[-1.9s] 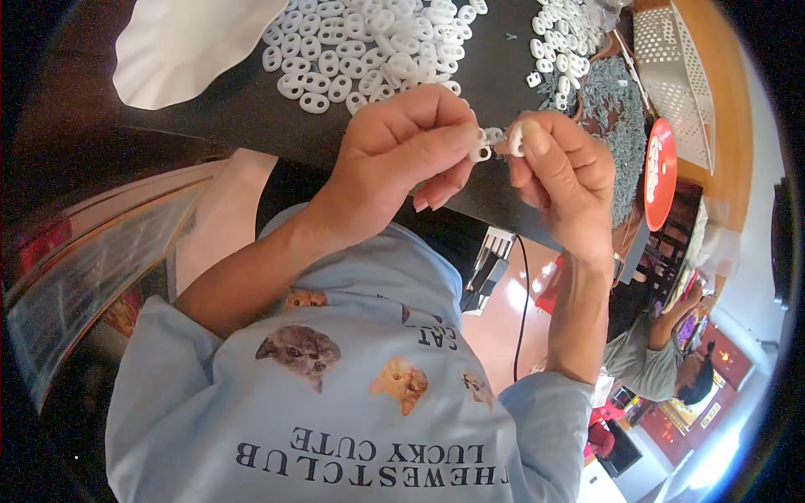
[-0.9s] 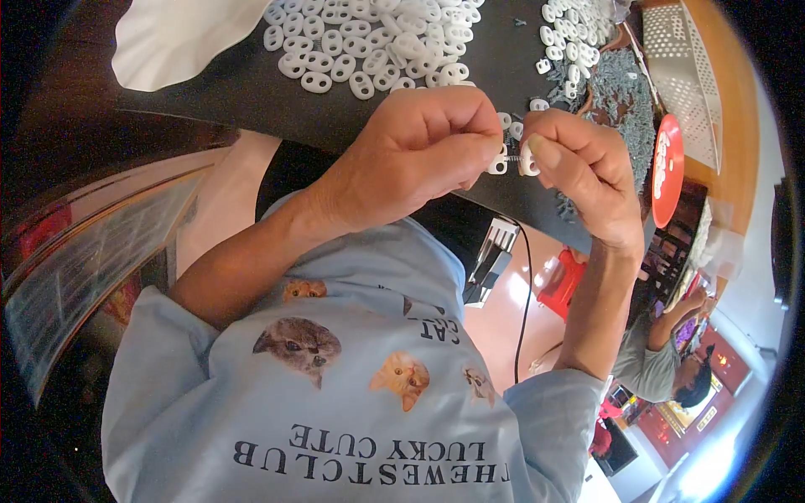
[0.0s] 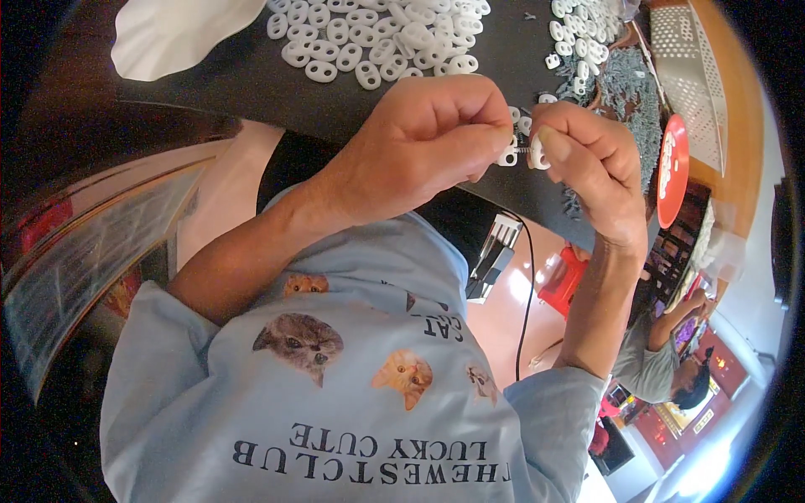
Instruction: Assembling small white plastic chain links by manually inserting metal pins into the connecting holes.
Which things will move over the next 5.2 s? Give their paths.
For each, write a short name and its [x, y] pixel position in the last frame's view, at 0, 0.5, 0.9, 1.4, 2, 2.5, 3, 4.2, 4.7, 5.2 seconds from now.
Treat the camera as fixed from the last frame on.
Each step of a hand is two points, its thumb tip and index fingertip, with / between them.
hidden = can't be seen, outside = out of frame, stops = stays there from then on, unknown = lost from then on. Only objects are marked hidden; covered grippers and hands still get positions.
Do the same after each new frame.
white oval two-hole plastic shell: [538, 151] [540, 149] [539, 146] [531, 148] [527, 125] [529, 155] [526, 160] [512, 171] [504, 186] [504, 177]
small white plastic insert: [508, 153] [508, 152] [507, 151] [509, 151] [512, 133] [514, 159] [518, 163] hidden [499, 184] hidden
left hand: [504, 138]/[499, 154] [503, 137]/[498, 153] [503, 134]/[497, 151] [506, 139]/[497, 155] [508, 123]/[503, 141] [515, 130]/[509, 152] [517, 145]/[501, 162] [504, 157]/[480, 174] [503, 159]/[481, 175] [495, 158]/[484, 177]
right hand: [545, 140]/[539, 155] [546, 134]/[540, 156] [551, 129]/[526, 150] [540, 134]/[526, 152] [516, 133]/[523, 138] [504, 173]/[531, 142] [509, 176]/[526, 138] [488, 178]/[508, 154] [472, 198]/[513, 164] [476, 184]/[513, 171]

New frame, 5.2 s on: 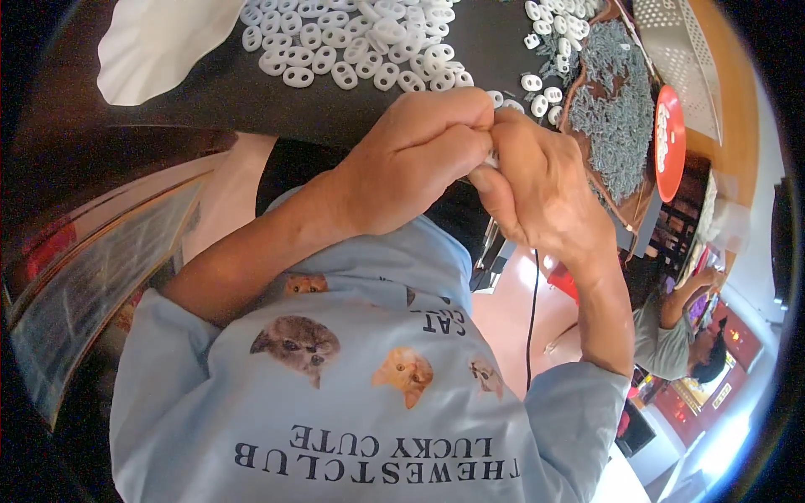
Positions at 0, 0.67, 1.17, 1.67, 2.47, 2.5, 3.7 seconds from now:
left hand: [478, 142]/[470, 163] [492, 150]/[475, 166] [489, 160]/[460, 171] [500, 167]/[469, 174] [503, 169]/[471, 173] [501, 168]/[470, 173] [457, 74]/[472, 121]
right hand: [463, 171]/[499, 154] [521, 159]/[513, 158] [686, 146]/[673, 158] outside outside [522, 1]/outside [497, 111]/[494, 88]

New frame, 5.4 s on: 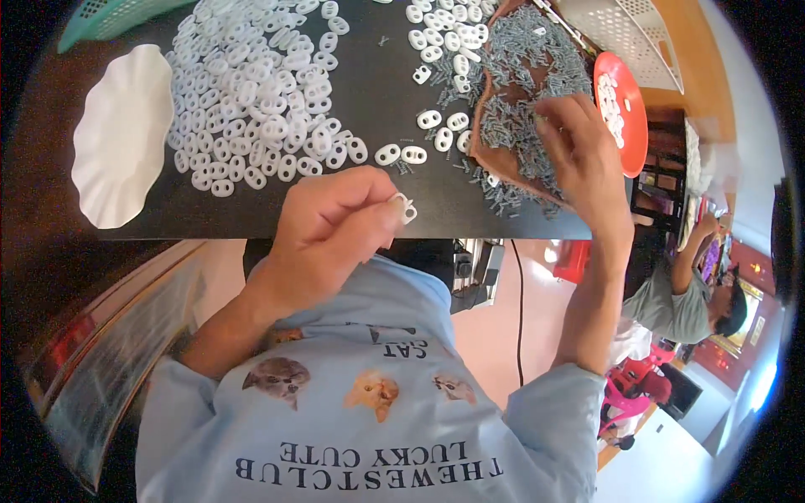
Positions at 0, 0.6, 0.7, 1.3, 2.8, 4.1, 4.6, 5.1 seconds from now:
small white plastic insert: [405, 209] [403, 202] [403, 201] [406, 172] [390, 185] [379, 195] [385, 191] [388, 191]
left hand: [390, 206]/[389, 227] [386, 196]/[388, 218] [384, 197]/[387, 218] [394, 169]/[417, 168] [369, 184]/[386, 200] [366, 191]/[368, 215] stops
right hand: [547, 124]/[545, 110] [546, 102]/[540, 88] [538, 103]/[535, 92] [504, 142]/[506, 132] [408, 172]/[418, 168] [388, 186]/[399, 187] [459, 47]/[459, 41] [426, 38]/[426, 23]

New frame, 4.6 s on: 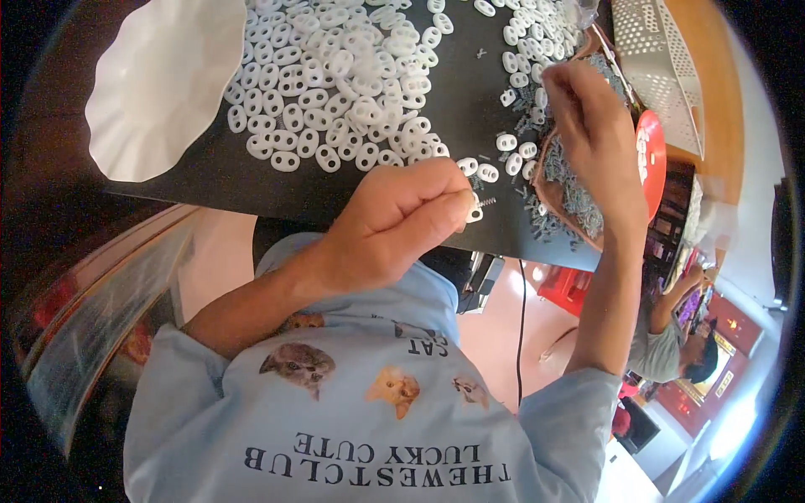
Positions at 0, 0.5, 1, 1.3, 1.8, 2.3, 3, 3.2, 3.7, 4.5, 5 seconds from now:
small white plastic insert: [474, 210] [476, 211] [475, 208] [472, 207] [469, 204] [444, 187] [453, 211] [456, 215] [461, 219] [469, 204] [481, 221]
small metal spring: [488, 201] [490, 202] [488, 199] [486, 197] [483, 194] [476, 196] [467, 199] [468, 204] [470, 209] hidden hidden
white oval two-hole plastic shell: hidden [487, 67] [487, 71] [488, 71] [469, 94] [451, 165] [490, 188] [490, 196] [484, 202] [481, 196] [491, 213]
left hand: [464, 205]/[457, 223] [462, 207]/[452, 224] [460, 205]/[454, 225] [457, 202]/[451, 222] [452, 198]/[449, 217] [422, 175]/[436, 198] [433, 194]/[440, 219] [441, 203]/[444, 225] [447, 208]/[448, 227] [453, 196]/[454, 225] [477, 205]/[468, 222]
right hand: [553, 88]/[551, 81] [519, 65]/[522, 51] [509, 77]/[510, 63] [498, 78]/[507, 63] [482, 100]/[492, 90] [461, 187]/[451, 162] [505, 175]/[494, 195] [500, 182]/[491, 204] [494, 189]/[485, 208] [447, 233]/[475, 189] [464, 235]/[490, 198]

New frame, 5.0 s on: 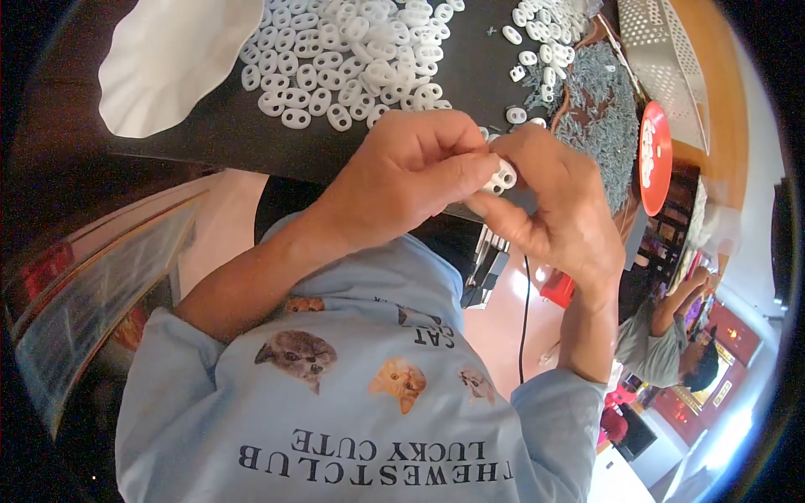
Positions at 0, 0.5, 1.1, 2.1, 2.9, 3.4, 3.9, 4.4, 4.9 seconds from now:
white oval two-hole plastic shell: [504, 175] [498, 183] [490, 188] [482, 200] hidden hidden hidden hidden hidden
left hand: [491, 162]/[481, 182] [488, 168]/[473, 194] [483, 168]/[466, 195] [471, 184]/[454, 206] [463, 186]/[438, 203] [470, 196]/[449, 206] [472, 197]/[448, 208] [478, 203]/[448, 208] [478, 205]/[452, 210]
right hand: [476, 198]/[503, 160] [477, 204]/[500, 167] [467, 214]/[496, 172] [458, 235]/[489, 191] [658, 158]/[651, 164] [567, 69]/[565, 53] [529, 13]/outside outside [503, 55]/[484, 23]

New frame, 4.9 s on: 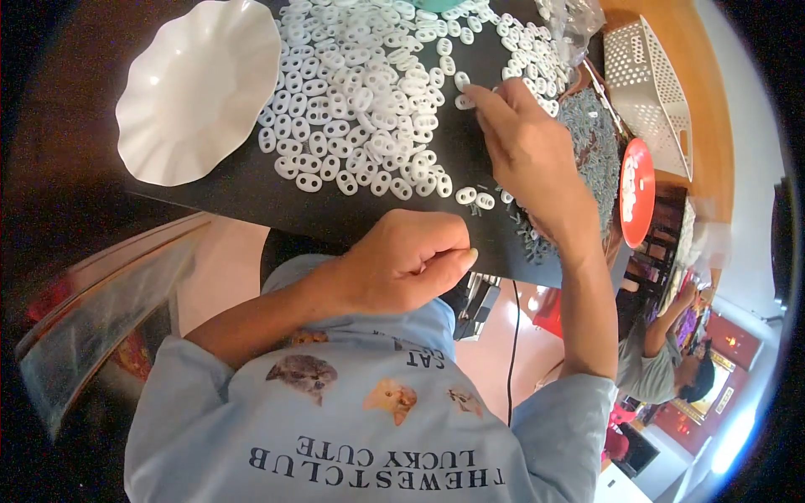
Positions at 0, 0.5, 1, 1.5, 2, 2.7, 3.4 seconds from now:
right hand: [491, 117]/[475, 88] [509, 122]/[495, 101] [599, 195]/[597, 179] [579, 182]/[578, 170] [572, 176]/[568, 155] [474, 151]/[482, 138] [489, 136]/[486, 125]

